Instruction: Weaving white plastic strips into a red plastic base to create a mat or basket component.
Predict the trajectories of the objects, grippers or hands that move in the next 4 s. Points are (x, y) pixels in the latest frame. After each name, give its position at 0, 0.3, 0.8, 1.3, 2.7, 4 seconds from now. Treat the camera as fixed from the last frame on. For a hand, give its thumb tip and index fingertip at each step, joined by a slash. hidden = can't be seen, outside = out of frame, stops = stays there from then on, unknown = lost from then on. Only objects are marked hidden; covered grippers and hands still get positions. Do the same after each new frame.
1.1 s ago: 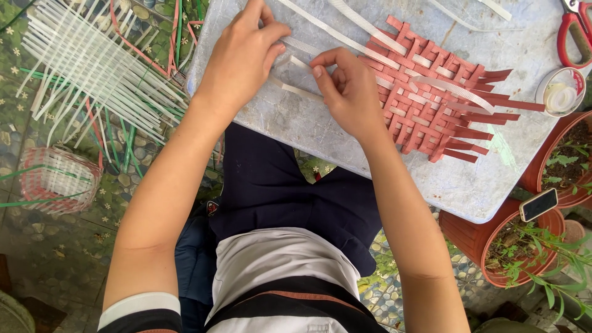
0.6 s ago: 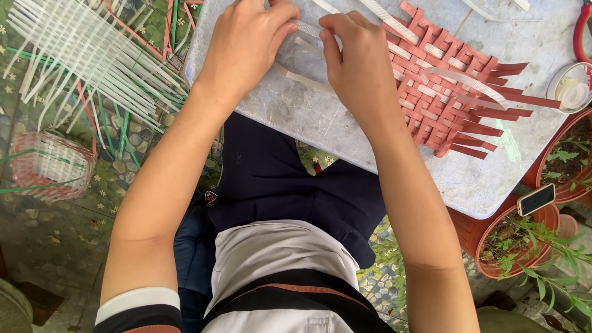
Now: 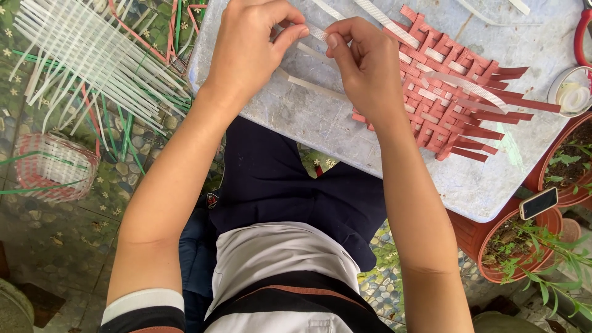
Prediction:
white plastic strip: (316, 32) (324, 34) (340, 40) (338, 43) (332, 44) (319, 27)
left hand: (310, 27)/(301, 30) (312, 13)/(309, 33) (344, 29)/(331, 28) (338, 30)/(323, 24) (325, 32)/(308, 48) (285, 12)/(287, 29)
right hand: (331, 36)/(324, 44) (342, 36)/(333, 44) (344, 39)/(338, 44) (343, 41)/(333, 33) (335, 41)/(332, 50) (340, 37)/(329, 33)

